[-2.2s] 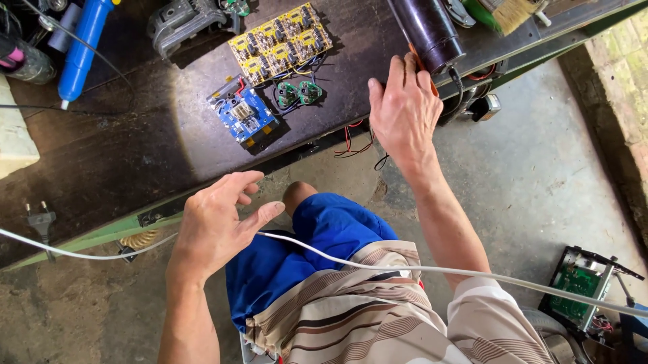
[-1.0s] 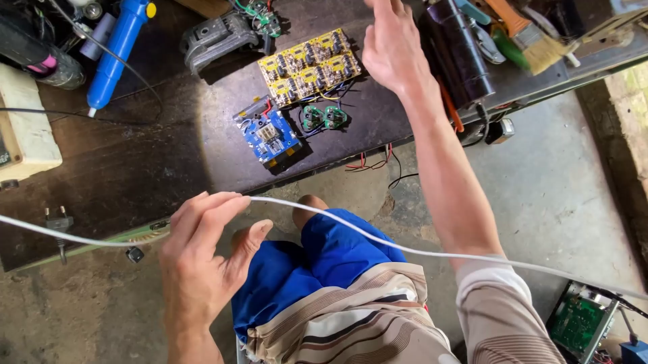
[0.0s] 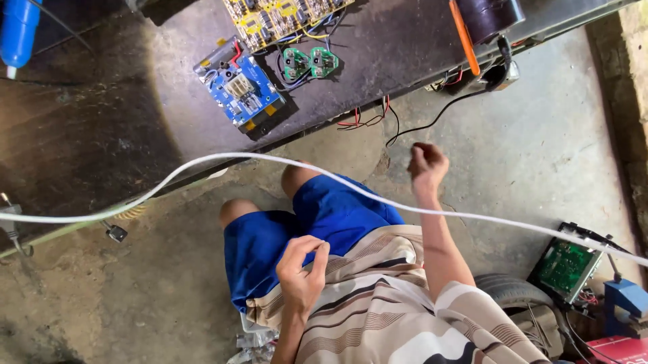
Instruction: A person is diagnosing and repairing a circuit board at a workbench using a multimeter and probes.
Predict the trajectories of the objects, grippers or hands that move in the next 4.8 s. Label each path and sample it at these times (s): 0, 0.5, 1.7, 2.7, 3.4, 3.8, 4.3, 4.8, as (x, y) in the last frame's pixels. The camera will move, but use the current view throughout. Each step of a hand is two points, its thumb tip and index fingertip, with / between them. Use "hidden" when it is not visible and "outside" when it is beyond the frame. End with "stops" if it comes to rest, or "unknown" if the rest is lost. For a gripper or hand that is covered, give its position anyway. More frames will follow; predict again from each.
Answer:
red test probe lead: hidden hidden (299, 146) (264, 95) stops
blue test probe lead: hidden hidden (294, 177) (231, 116) stops
left hand: (323, 245)/(324, 247) (342, 241)/(342, 242) (289, 186)/(289, 170) (230, 124)/(232, 116) (224, 125)/(228, 117) stops
right hand: (416, 151)/(412, 146) (442, 83)/(437, 83) (315, 155)/(308, 161) (267, 90)/(266, 86) (265, 88)/(266, 94) (267, 87)/(265, 92) stops

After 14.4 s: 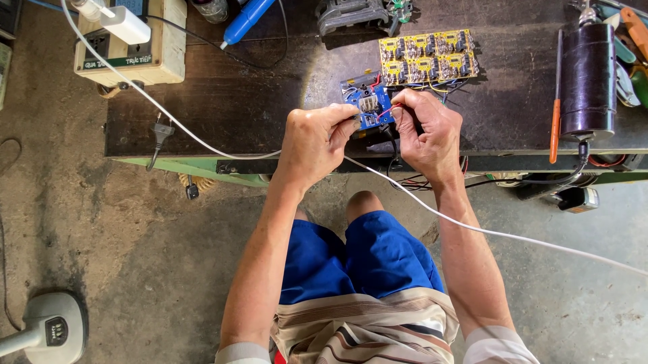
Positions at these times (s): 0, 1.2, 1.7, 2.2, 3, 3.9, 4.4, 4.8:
left hand: (355, 119)/(365, 110) (356, 120)/(362, 114) (356, 120)/(362, 116) (354, 119)/(357, 118) (355, 120)/(358, 117) (348, 119)/(354, 121) unknown
right hand: (397, 104)/(393, 102) (398, 106)/(393, 101) (398, 105)/(393, 103) (396, 106)/(392, 104) (396, 105)/(392, 104) (402, 107)/(395, 121) (405, 102)/(409, 129) (397, 100)/(405, 126)

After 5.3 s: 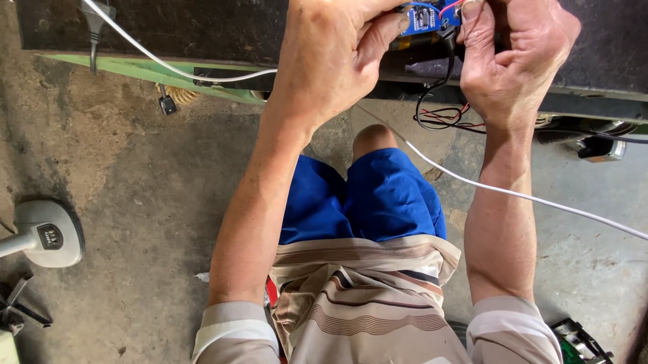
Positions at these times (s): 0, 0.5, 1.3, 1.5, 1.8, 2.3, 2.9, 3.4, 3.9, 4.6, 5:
red test probe lead: (453, 5) (452, 5) (454, 4) (454, 4) (455, 3) outside stops
right hand: outside/(465, 28) outside/(472, 23) outside/(466, 25) outside/(470, 21) outside/(465, 23) outside stops

